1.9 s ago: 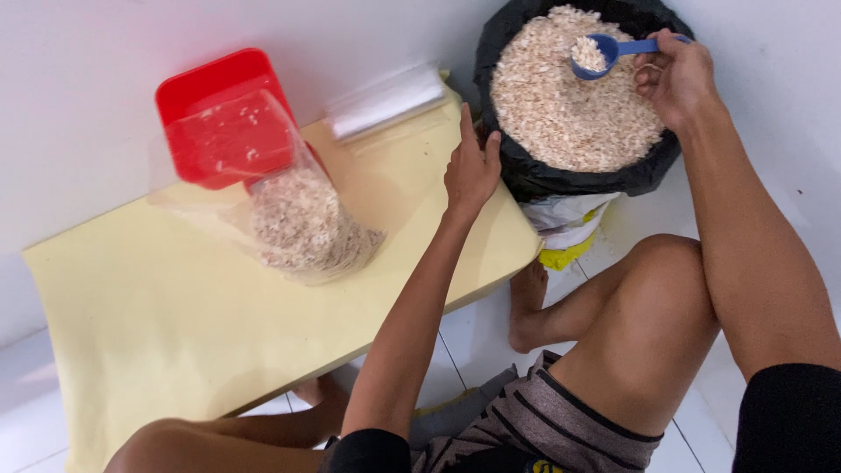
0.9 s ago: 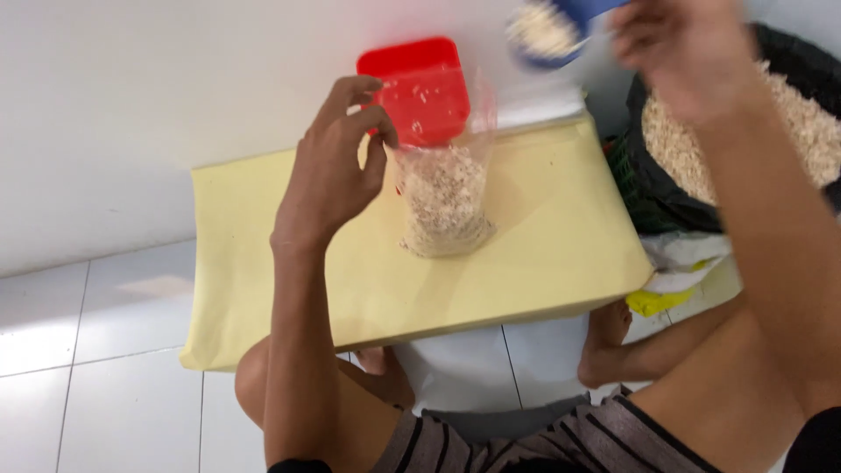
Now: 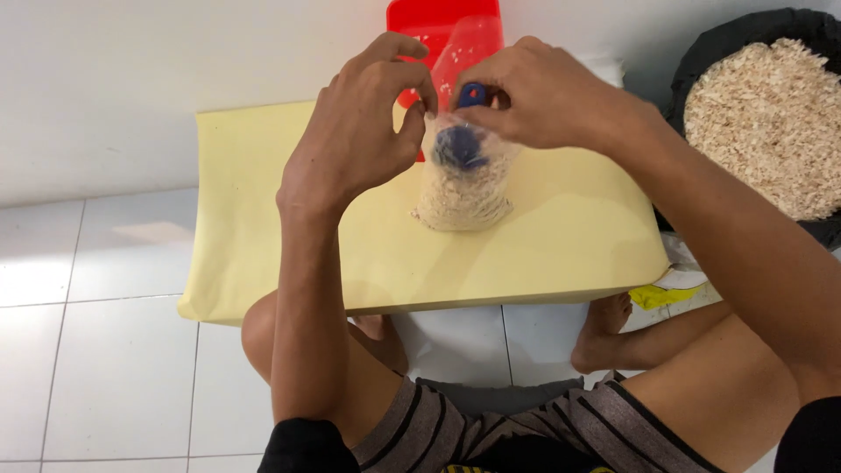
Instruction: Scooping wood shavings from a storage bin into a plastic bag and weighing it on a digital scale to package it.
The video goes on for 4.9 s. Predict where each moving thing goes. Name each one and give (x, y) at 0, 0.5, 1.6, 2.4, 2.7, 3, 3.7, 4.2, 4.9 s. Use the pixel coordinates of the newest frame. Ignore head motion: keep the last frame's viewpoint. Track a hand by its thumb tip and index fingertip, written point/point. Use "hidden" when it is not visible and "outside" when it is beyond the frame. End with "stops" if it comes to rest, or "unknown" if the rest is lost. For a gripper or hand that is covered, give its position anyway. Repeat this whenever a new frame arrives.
blue plastic scoop: (461, 135) (469, 131) outside outside (802, 134) (798, 130) (807, 124) stops
clear plastic bag of wood shavings: (464, 168) (465, 167) (453, 151) stops
left hand: (408, 118)/(418, 119) (411, 117)/(419, 116) (442, 95)/(451, 76) (684, 170)/(674, 116) (691, 168)/(682, 112) (690, 167)/(679, 113) (690, 170)/(673, 116) (680, 171)/(667, 116) (686, 178)/(705, 126)
right hand: (469, 114)/(476, 109) (460, 117)/(478, 112) outside/(675, 14) outside (822, 120)/(804, 128) outside outside outside outside

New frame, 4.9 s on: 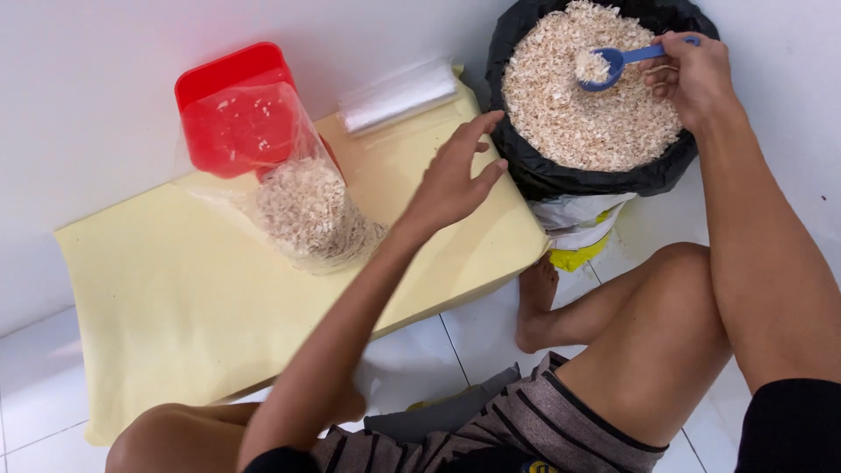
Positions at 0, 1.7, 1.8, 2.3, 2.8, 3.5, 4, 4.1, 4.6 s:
blue plastic scoop: (614, 63) (244, 129) (243, 164) (263, 188) (217, 229) (579, 18) (621, 63) (642, 34) (608, 70)
clear plastic bag of wood shavings: (305, 202) (320, 209) (320, 211) (313, 212) (310, 218) (320, 209) stops
left hand: (499, 170)/(496, 115) (141, 205)/(150, 215) (139, 205)/(147, 213) (120, 203)/(127, 206) (112, 219)/(112, 216) (290, 213)/(287, 173) (535, 141)/(501, 101) (535, 134)/(499, 92) (525, 143)/(507, 93)
right hand: (672, 34)/(659, 40) (285, 64)/(288, 98) (223, 128)/(229, 115) (241, 161)/(273, 152) (204, 201)/(223, 197) (588, 8)/(584, 20) (646, 28)/(644, 36) (669, 7)/(672, 11) (635, 69)/(627, 61)

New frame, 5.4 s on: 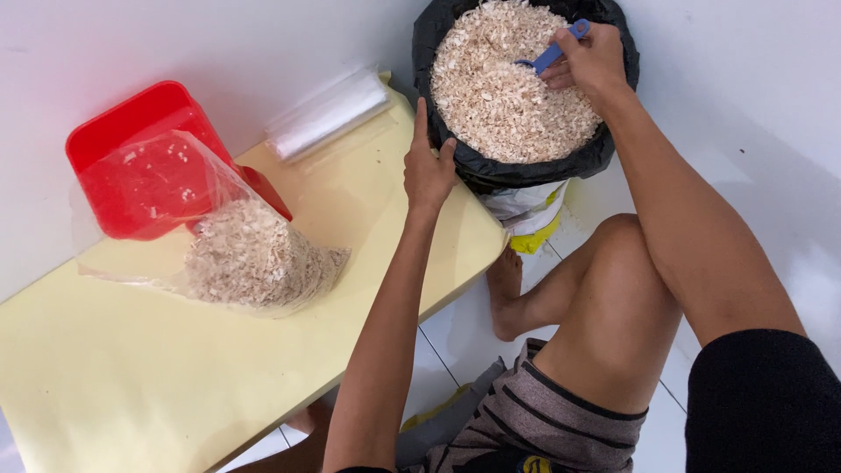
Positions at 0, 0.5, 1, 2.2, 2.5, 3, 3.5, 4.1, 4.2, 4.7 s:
blue plastic scoop: (539, 63) (538, 57) (535, 57) (266, 199) (173, 248) (173, 266) (206, 269) (207, 270) (169, 269) (509, 24)
clear plastic bag of wood shavings: (246, 248) (246, 248) (246, 248) (246, 248) (256, 269) (238, 285) (227, 294) (206, 314) (200, 313) (230, 275)
left hand: (444, 147)/(419, 100) (443, 153)/(418, 104) (441, 152)/(414, 108) (71, 317)/(69, 314) (70, 329)/(62, 341) (60, 336)/(53, 345) (58, 337)/(51, 348) (62, 341)/(54, 355) (60, 338)/(50, 349) (185, 363)/(151, 319)
right hand: (557, 34)/(551, 45) (577, 25)/(565, 33) (581, 23)/(570, 30) unknown

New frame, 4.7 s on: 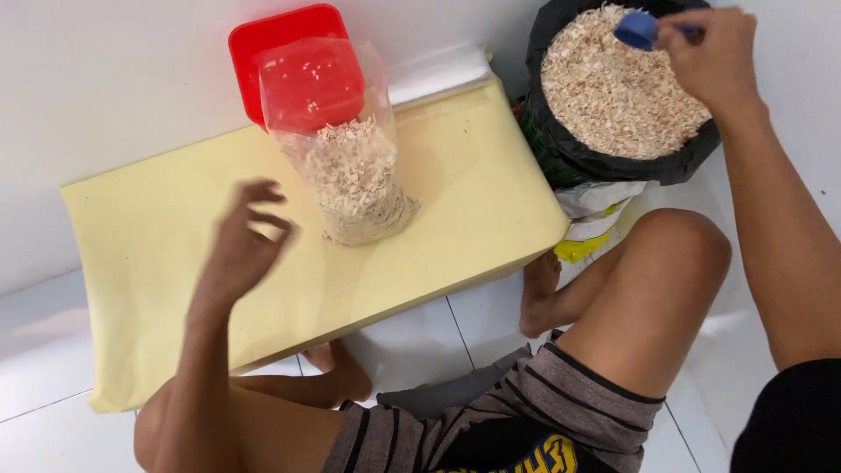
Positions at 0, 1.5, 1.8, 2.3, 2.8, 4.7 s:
blue plastic scoop: (644, 30) (630, 76) (630, 76) (630, 76) (632, 75) (651, 67)
clear plastic bag of wood shavings: (351, 171) (345, 161) (341, 157) (362, 148) stops
left hand: (291, 235)/(275, 186) (364, 239)/(303, 156) (360, 229)/(305, 166) (344, 254)/(322, 236) (486, 248)/(480, 236) (558, 85)/(538, 72)
right hand: (662, 27)/(667, 13) (379, 244)/(375, 151) (371, 234)/(376, 143) (503, 102)/(503, 70) (612, 128)/(616, 96) (741, 82)/(730, 92)

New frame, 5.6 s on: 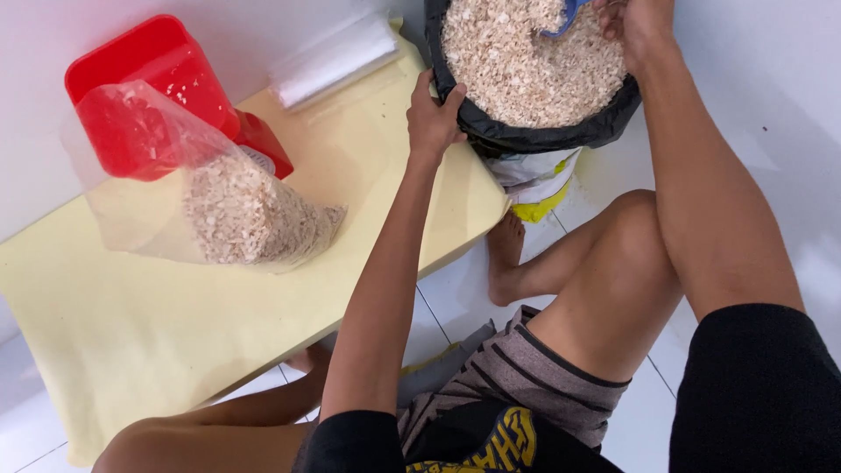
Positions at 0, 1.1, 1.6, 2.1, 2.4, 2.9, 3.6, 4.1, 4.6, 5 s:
blue plastic scoop: (562, 14) outside (422, 42) (108, 166) (112, 228) (150, 286) (107, 265) (146, 235) (329, 140) (435, 84)
clear plastic bag of wood shavings: (240, 205) (240, 205) (240, 205) (242, 236) (212, 251) (182, 282) (221, 235) (205, 232) (191, 205) (180, 210)
left hand: (460, 89)/(439, 73) (21, 183)/(27, 132) (83, 272)/(87, 205) (99, 261)/(83, 276) (80, 274)/(53, 285) (181, 301)/(176, 271) (285, 264)/(204, 203) (280, 265)/(189, 192) (275, 250)/(202, 190) (266, 246)/(196, 198)

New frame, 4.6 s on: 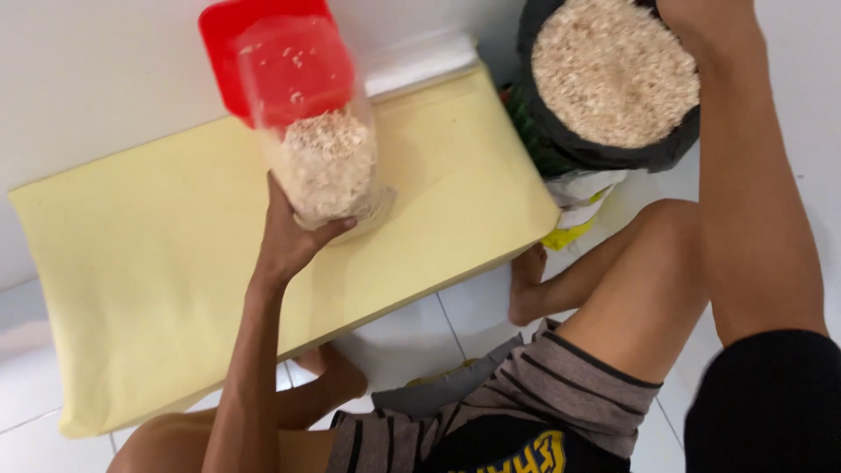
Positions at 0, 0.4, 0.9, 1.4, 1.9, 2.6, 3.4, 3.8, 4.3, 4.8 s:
blue plastic scoop: (467, 127) (548, 105) (619, 86) stops
clear plastic bag of wood shavings: (326, 158) (315, 160) (339, 153) (336, 152) (343, 160) (346, 156) (337, 157) (330, 163) (308, 168) (311, 167)
left hand: (362, 225)/(300, 157) (355, 220)/(290, 163) (366, 233)/(297, 159) (363, 233)/(290, 153) (365, 241)/(305, 164) (354, 239)/(287, 155) (352, 237)/(296, 168) (351, 247)/(285, 165) (334, 251)/(305, 189) (317, 279)/(291, 272)
right hand: (600, 5)/outside (558, 99)/(579, 33) (361, 242)/(363, 148) (360, 241)/(362, 143) (369, 241)/(368, 154) (373, 243)/(368, 154) (362, 233)/(362, 159) (369, 243)/(368, 153) (356, 246)/(357, 140) (597, 80)/(612, 51)

